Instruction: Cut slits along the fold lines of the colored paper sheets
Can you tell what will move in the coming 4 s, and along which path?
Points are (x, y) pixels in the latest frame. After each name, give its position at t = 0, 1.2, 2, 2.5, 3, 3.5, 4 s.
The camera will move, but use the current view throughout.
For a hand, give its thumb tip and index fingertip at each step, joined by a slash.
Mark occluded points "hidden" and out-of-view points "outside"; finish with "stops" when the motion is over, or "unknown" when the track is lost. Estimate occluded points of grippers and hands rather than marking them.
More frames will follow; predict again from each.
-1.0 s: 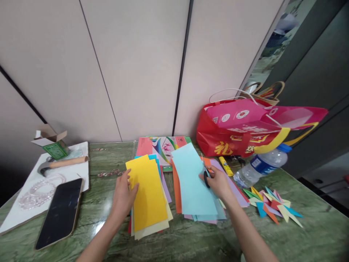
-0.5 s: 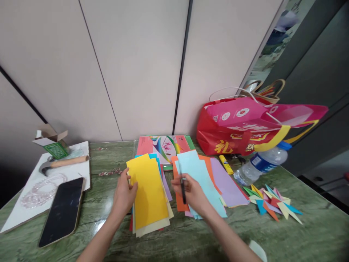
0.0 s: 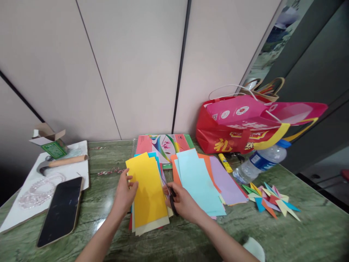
black-handled scissors: (171, 196) (176, 190) (182, 180) (178, 188) (201, 169) (198, 171) (199, 172)
creased yellow paper sheet: (148, 189) (151, 188) (161, 185) (157, 202) (161, 181) (162, 172) (150, 160)
left hand: (138, 181)/(131, 169) (145, 178)/(141, 175) (145, 176)/(149, 172) (145, 176)/(149, 171) (145, 178)/(145, 179) (148, 179)/(148, 178) (140, 174)/(140, 173)
right hand: (167, 204)/(163, 191) (165, 192)/(169, 184) (176, 178)/(172, 181) (171, 189)/(172, 184) (189, 172)/(195, 167) (188, 173)/(192, 167) (189, 170)/(191, 167)

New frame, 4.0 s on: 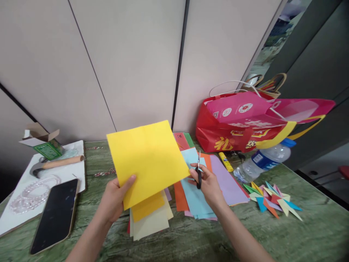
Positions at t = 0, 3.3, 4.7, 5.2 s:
black-handled scissors: (199, 172) (171, 211) (171, 208) (172, 207)
right hand: (189, 171)/(191, 167) (159, 223)/(162, 212) (159, 215)/(165, 213) (160, 217)/(164, 208)

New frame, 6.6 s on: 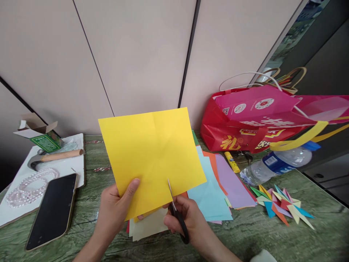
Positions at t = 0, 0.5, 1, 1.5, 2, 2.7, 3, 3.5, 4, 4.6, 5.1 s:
black-handled scissors: (176, 210) (176, 211) (176, 209) (177, 210) (177, 208) (181, 212) (181, 212) (181, 212) (180, 211) (182, 213) (183, 214)
creased yellow paper sheet: (153, 159) (153, 159) (152, 159) (146, 156) (153, 160) (160, 166) (160, 166) (159, 165) (159, 170) (157, 173) (159, 176)
left hand: (140, 182)/(140, 192) (140, 182)/(140, 192) (140, 181)/(140, 191) (135, 177)/(134, 184) (141, 180)/(138, 184) (150, 186)/(147, 195) (149, 186)/(147, 196) (151, 185)/(147, 195) (147, 185)/(146, 177) (150, 187)/(150, 179) (152, 188)/(148, 185)
right hand: (162, 220)/(166, 212) (161, 219)/(166, 212) (160, 218)/(165, 212) (169, 226)/(163, 198) (169, 227)/(162, 190) (166, 220)/(164, 205) (165, 218)/(165, 206) (162, 220)/(165, 207) (162, 214)/(167, 209) (162, 221)/(164, 207) (163, 223)/(166, 206)

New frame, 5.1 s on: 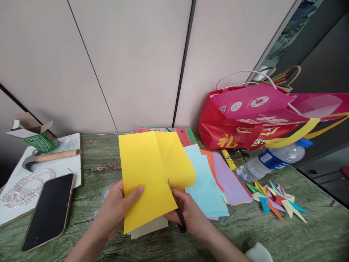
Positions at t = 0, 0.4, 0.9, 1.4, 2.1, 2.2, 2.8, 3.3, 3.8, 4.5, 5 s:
right hand: (160, 221)/(163, 204) (159, 220)/(164, 205) (161, 217)/(163, 206) (160, 215)/(166, 207) (162, 207)/(160, 195) (163, 205)/(159, 195) (161, 213)/(161, 197) (162, 210)/(162, 195) (162, 212)/(162, 196) (164, 206)/(162, 197) (166, 202)/(163, 198)

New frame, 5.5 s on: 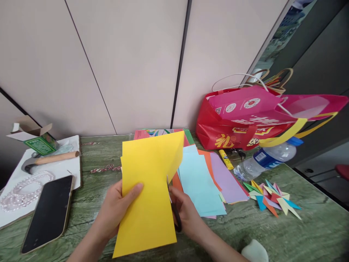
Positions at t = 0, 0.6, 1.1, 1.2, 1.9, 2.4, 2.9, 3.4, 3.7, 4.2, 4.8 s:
creased yellow paper sheet: (151, 188) (155, 191) (157, 191) (157, 191) (156, 191) (155, 191) (154, 191) (154, 192) (154, 192) (150, 199) (150, 201)
left hand: (145, 184)/(144, 184) (148, 186)/(146, 186) (148, 186)/(146, 186) (148, 186)/(146, 186) (148, 186)/(144, 184) (148, 186)/(144, 184) (147, 186)/(143, 185) (148, 186)/(144, 184) (149, 186)/(145, 182) (146, 185)/(144, 187) (145, 183)/(139, 174)
right hand: (157, 213)/(156, 194) (158, 214)/(158, 196) (159, 206)/(159, 197) (159, 207)/(159, 197) (161, 202)/(158, 196) (162, 199)/(158, 193) (163, 198)/(160, 197) (163, 201)/(164, 201) (163, 200)/(164, 200) (156, 215)/(154, 193) (156, 216)/(156, 199)

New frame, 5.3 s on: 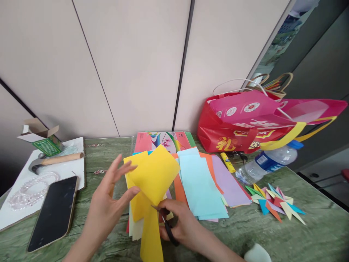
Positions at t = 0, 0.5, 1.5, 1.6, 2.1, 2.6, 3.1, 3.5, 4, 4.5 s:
black-handled scissors: (166, 224) (185, 191) (164, 226) (166, 220) (167, 218) stops
creased yellow paper sheet: (154, 191) (121, 147) (145, 173) (148, 177) (145, 179) (146, 181) stops
left hand: (137, 185)/(124, 160) (104, 172)/(104, 166) (148, 182)/(151, 177) (150, 185)/(152, 181) (153, 190)/(154, 188) (155, 191)/(155, 190) (154, 191)/(155, 191) stops
right hand: (157, 232)/(153, 220) (174, 189)/(175, 187) (153, 239)/(154, 224) (154, 231)/(156, 220) (154, 228)/(157, 216) (155, 229)/(158, 216) (155, 232)/(157, 217) (154, 242)/(156, 215) (155, 235)/(157, 216) (155, 232)/(159, 218)

